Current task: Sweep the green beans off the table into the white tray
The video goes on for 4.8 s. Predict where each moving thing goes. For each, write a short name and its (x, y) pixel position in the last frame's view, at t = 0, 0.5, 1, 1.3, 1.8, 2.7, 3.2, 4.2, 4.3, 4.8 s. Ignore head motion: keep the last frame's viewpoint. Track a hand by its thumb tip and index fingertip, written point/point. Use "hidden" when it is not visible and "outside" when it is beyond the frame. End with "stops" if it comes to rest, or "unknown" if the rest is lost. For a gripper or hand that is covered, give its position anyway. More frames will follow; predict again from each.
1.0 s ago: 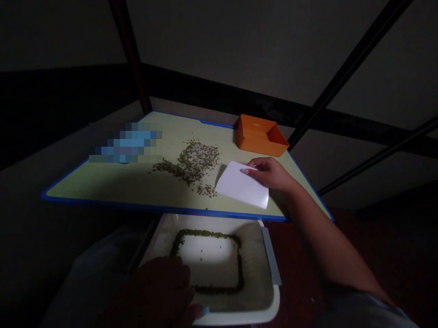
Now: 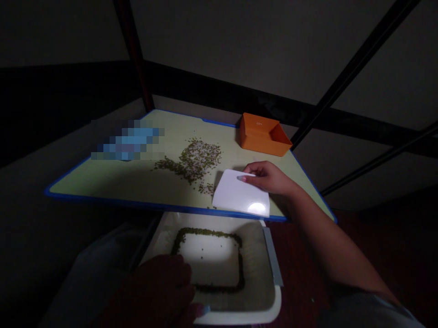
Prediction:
white plastic scraper: (241, 193) (238, 194) (230, 191) (230, 193) (238, 177) (250, 183) (255, 187) stops
left hand: (191, 301)/(187, 308) (196, 301)/(190, 305) (197, 294)/(189, 306) (193, 291)/(188, 303) (190, 298)/(188, 305) (191, 296)/(187, 306) (185, 292)/(185, 306) (199, 294)/(188, 299) (195, 288)/(186, 303) (191, 290)/(184, 305)
right hand: (237, 182)/(244, 183) (234, 183)/(240, 185) (227, 180)/(231, 182) (226, 182)/(228, 182) (235, 165)/(241, 170) (248, 172)/(249, 173) (249, 176)/(255, 178) stops

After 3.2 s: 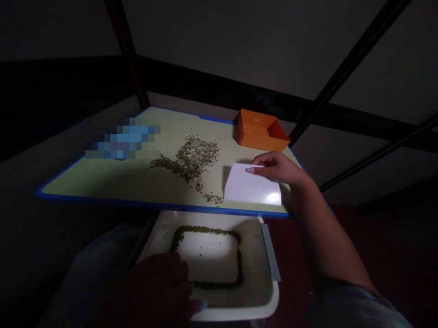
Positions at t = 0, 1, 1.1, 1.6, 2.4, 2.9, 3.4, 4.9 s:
left hand: (183, 290)/(184, 304) (197, 292)/(186, 297) (192, 286)/(185, 301) (189, 288)/(183, 303) (185, 288)/(183, 303) (184, 290)/(183, 305) (188, 287)/(183, 304) (192, 289)/(184, 302)

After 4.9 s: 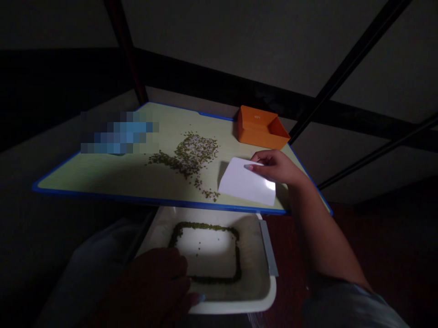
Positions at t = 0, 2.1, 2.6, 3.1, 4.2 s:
white plastic scraper: (247, 180) (263, 156) (267, 145) (243, 176) (250, 188)
right hand: (245, 170)/(253, 172) (274, 146)/(274, 148) (279, 134)/(280, 142) (241, 166)/(248, 169) (244, 178)/(250, 178)

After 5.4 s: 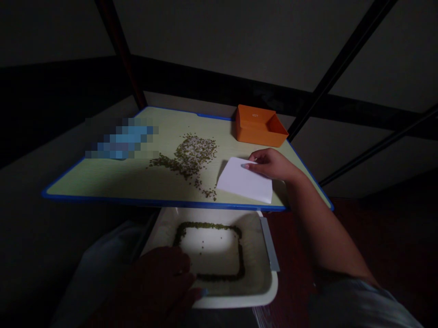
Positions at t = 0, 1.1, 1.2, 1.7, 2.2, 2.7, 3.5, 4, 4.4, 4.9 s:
white plastic scraper: (245, 179) (238, 175) (240, 176) (247, 175) (245, 173) (236, 169) (248, 182) stops
left hand: (193, 280)/(189, 290) (196, 285)/(192, 288) (195, 283)/(189, 291) (192, 283)/(187, 291) (192, 284)/(187, 291) (194, 281)/(190, 287) (199, 283)/(191, 288) (195, 280)/(187, 291) (203, 291)/(193, 283) (193, 282)/(190, 288)
right hand: (241, 169)/(251, 170) (233, 166)/(231, 163) (234, 166)/(233, 164) (243, 163)/(243, 164) (242, 160)/(244, 163) (234, 157)/(234, 158) (243, 169)/(245, 170) stops

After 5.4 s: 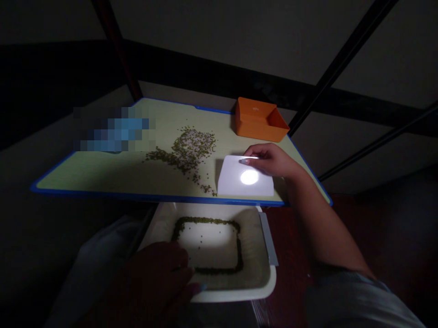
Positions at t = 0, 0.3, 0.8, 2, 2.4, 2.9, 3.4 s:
right hand: (240, 163)/(245, 165) (238, 164)/(242, 166) (239, 164)/(242, 165) (238, 163)/(240, 164) (238, 163)/(239, 164) (234, 164)/(235, 164) (235, 164)/(236, 163)

